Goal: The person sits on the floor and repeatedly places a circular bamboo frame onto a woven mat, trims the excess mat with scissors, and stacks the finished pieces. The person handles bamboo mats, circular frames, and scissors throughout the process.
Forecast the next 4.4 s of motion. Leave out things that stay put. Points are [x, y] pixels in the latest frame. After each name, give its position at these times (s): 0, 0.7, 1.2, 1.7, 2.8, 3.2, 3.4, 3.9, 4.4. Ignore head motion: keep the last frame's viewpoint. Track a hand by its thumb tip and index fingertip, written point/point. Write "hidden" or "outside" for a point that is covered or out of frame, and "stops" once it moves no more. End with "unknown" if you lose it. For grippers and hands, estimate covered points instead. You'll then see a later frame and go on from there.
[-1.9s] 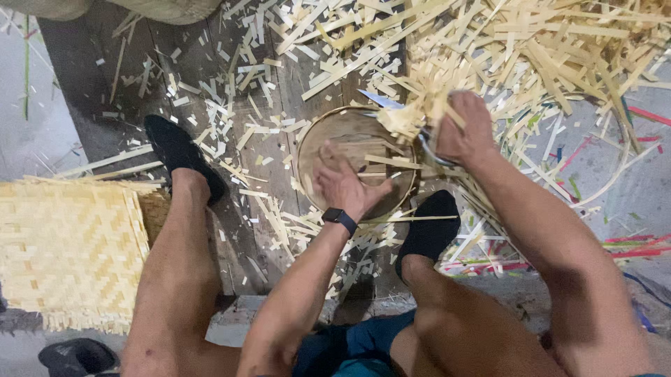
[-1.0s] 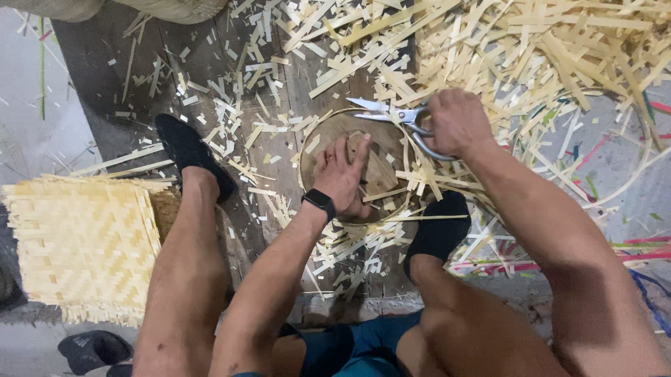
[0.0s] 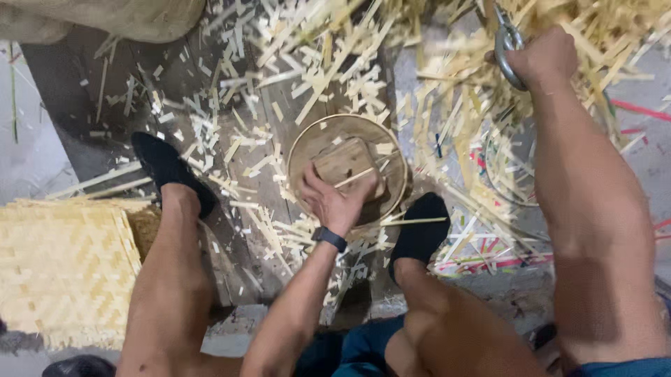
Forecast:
metal scissors: [505, 31] [447, 98] stops
round wooden mold: [348, 172] [364, 179] [352, 176] [353, 153] [374, 150] [400, 165] [370, 155] [368, 192] [338, 143]
round woven bamboo tray: [348, 172] [364, 180] [353, 176] [355, 153] [362, 122] [262, 153] [225, 147] [315, 135] [338, 133]
left hand: [371, 179]/[305, 163] [363, 128]/[359, 123] [300, 164]/[297, 166] [291, 172]/[304, 170] [329, 163]/[326, 140] [179, 162]/[202, 153] [148, 181]/[176, 167] [259, 183]/[272, 168] [312, 211]/[331, 188]
right hand: [494, 54]/[526, 63] [403, 160]/[409, 159] [409, 173]/[411, 173] [407, 172]/[404, 176] [370, 176]/[390, 125] [460, 191]/[423, 151] [408, 169]/[392, 150] [401, 193]/[397, 194] [390, 227]/[387, 219]

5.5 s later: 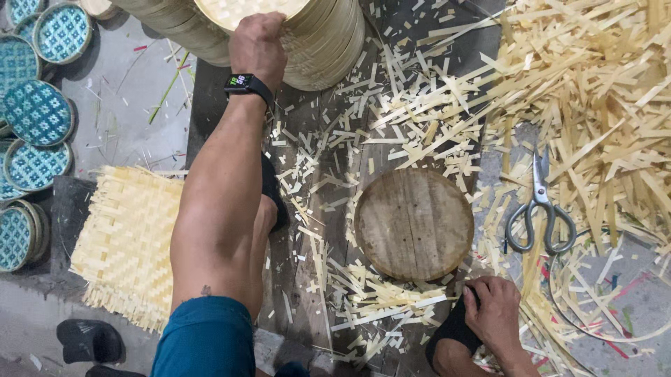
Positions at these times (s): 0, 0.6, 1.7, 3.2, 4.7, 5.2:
round woven bamboo tray: [252, 6] [258, 27] hidden hidden hidden hidden
square woven bamboo mat: [134, 243] [134, 243] [130, 229] [437, 209] [435, 229] [435, 229]
thin bamboo hoop: hidden hidden hidden hidden [545, 363] [459, 297]
left hand: [268, 30]/[281, 16] [234, 117]/[213, 82] [151, 221]/[149, 214] [384, 238]/[383, 234] [437, 196]/[431, 189] [424, 221]/[437, 227]
right hand: [466, 292]/[470, 284] [464, 282]/[468, 275] [455, 268]/[459, 265] [476, 246]/[481, 234] outside [533, 311]/[550, 280]

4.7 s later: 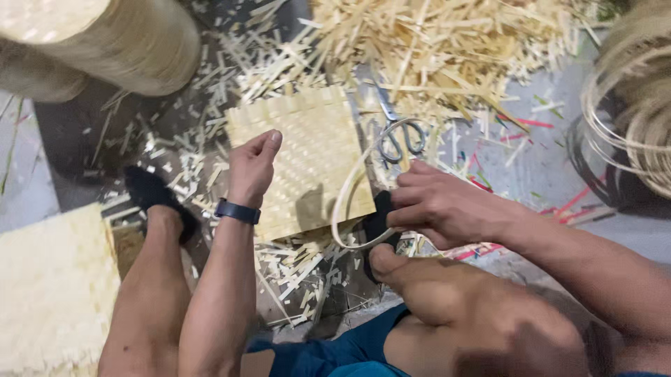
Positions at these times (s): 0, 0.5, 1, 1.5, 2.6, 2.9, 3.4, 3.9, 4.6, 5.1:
thin bamboo hoop: [375, 186] [328, 195] [357, 218] [264, 92] [310, 172] stops
left hand: [280, 133]/[282, 137] [273, 150]/[288, 153] [269, 120]/[294, 168] [185, 139]/[210, 142] [261, 191]/[256, 187] [260, 192]/[253, 189] [262, 198]/[256, 193] [263, 199]/[258, 197] [279, 134]/[278, 135] [283, 135]/[281, 138]
right hand: [408, 233]/[397, 230] [349, 154]/[338, 121] [298, 161]/[299, 162] [355, 42]/[343, 68] [357, 154]/[356, 143] [356, 158]/[358, 152] [357, 161]/[358, 154] [357, 161]/[359, 156] [312, 238]/[286, 192] [311, 228]/[291, 191]

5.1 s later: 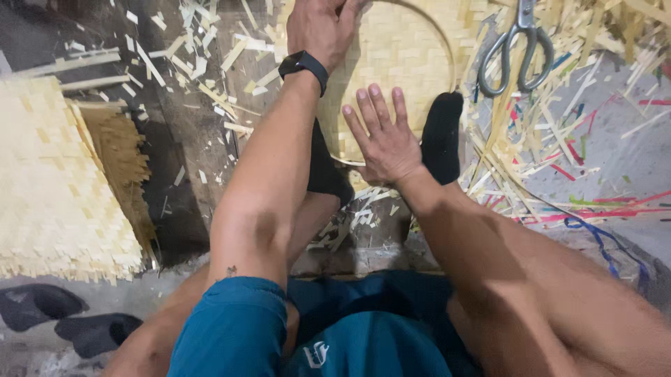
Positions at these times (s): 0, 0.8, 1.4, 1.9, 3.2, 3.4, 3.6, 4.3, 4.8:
square woven bamboo mat: [386, 69] [386, 69] [376, 85] [374, 89] [364, 92] [366, 97] [362, 92] [369, 101] [381, 99]
thin bamboo hoop: [382, 82] [383, 90] [374, 95] [370, 96] [369, 92] [369, 97] [366, 92] [365, 92] [369, 89]
left hand: [362, 1]/[355, 3] [368, 0]/outside [364, 7]/[353, 21] [362, 11]/[354, 23] [295, 64]/[288, 78] [289, 71]/[298, 96] [288, 69]/[301, 97] [295, 85]/[273, 78] [293, 71]/[287, 68]
right hand: [355, 157]/[347, 104] [335, 147]/[336, 115] [399, 15]/[397, 17] [421, 23]/[414, 48] [286, 49]/[311, 36] [284, 68]/[308, 49] [285, 56]/[304, 32] [373, 149]/[361, 125] [445, 128]/[462, 101]

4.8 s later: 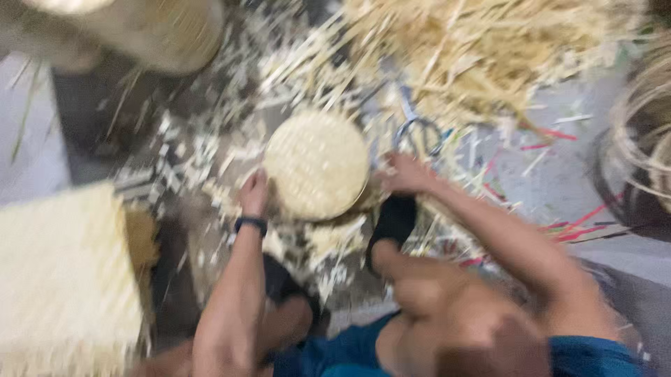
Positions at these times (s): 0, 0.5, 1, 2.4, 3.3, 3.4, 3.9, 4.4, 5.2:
metal scissors: [411, 117] [411, 117] [411, 117] [402, 158] [378, 141] [381, 140] [365, 133] [350, 133] [345, 134]
round wooden mold: hidden [317, 140] [324, 146] [315, 141] [319, 150] [320, 146] [320, 152] [318, 160] [318, 164]
square woven bamboo mat: [316, 164] [317, 142] [324, 145] [315, 138] [319, 147] [320, 145] [320, 150] [318, 157] [316, 162]
thin bamboo hoop: [316, 167] [319, 157] [324, 146] [315, 141] [319, 150] [320, 146] [320, 152] [318, 160] [318, 164]
left hand: [260, 169]/[258, 170] [222, 135]/[241, 135] [257, 157]/[255, 154] [342, 153]/[283, 128] [340, 168]/[291, 126] [339, 172]/[294, 125] [332, 184]/[308, 126] [321, 196]/[318, 134] [331, 193]/[302, 134]
right hand: [375, 176]/[384, 157] [381, 136]/[378, 109] [315, 194]/[313, 123] [400, 182]/[414, 178] [388, 151]/[401, 146] [389, 148]/[403, 143] [374, 145]/[390, 140] [370, 139]/[379, 130] [363, 145]/[379, 135]

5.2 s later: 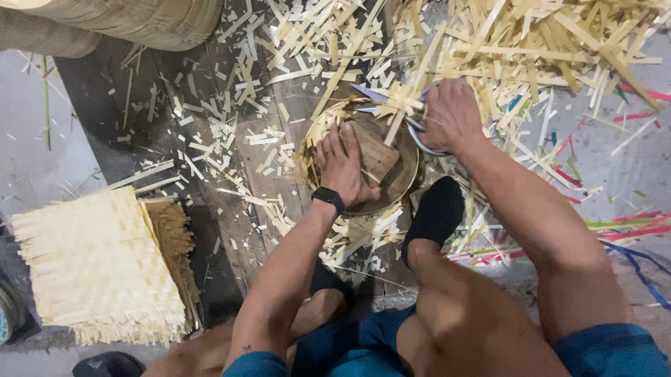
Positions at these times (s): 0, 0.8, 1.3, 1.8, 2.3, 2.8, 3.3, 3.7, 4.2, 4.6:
metal scissors: [401, 107] [425, 120] [400, 118] [403, 118] [415, 118] [413, 120] [414, 124] [418, 127] [478, 89] [521, 80]
round wooden mold: [362, 159] [347, 163] [355, 162] [353, 167] [349, 167] [347, 163] [349, 164] [348, 167] [346, 169] [352, 174]
square woven bamboo mat: [360, 158] [347, 162] [355, 162] [353, 167] [349, 167] [347, 163] [349, 164] [348, 167] [346, 169] [352, 174]
thin bamboo hoop: [362, 159] [347, 163] [355, 162] [353, 167] [349, 167] [347, 163] [349, 164] [348, 167] [346, 169] [352, 174]
left hand: [377, 191]/[343, 124] [385, 176]/[317, 150] [383, 191]/[334, 141] [368, 202]/[346, 138] [367, 195]/[322, 137] [384, 173]/[331, 133] [380, 194]/[355, 139] [366, 209]/[372, 151] [369, 205]/[363, 146] [360, 125]/[354, 114]
right hand: [422, 124]/[446, 111] [438, 135]/[458, 114] [426, 135]/[440, 117] [429, 127]/[443, 112] [442, 138]/[454, 112] [441, 130]/[451, 119] [431, 130]/[450, 116] [421, 125]/[445, 115] [478, 101]/[497, 99] [433, 149]/[435, 140]

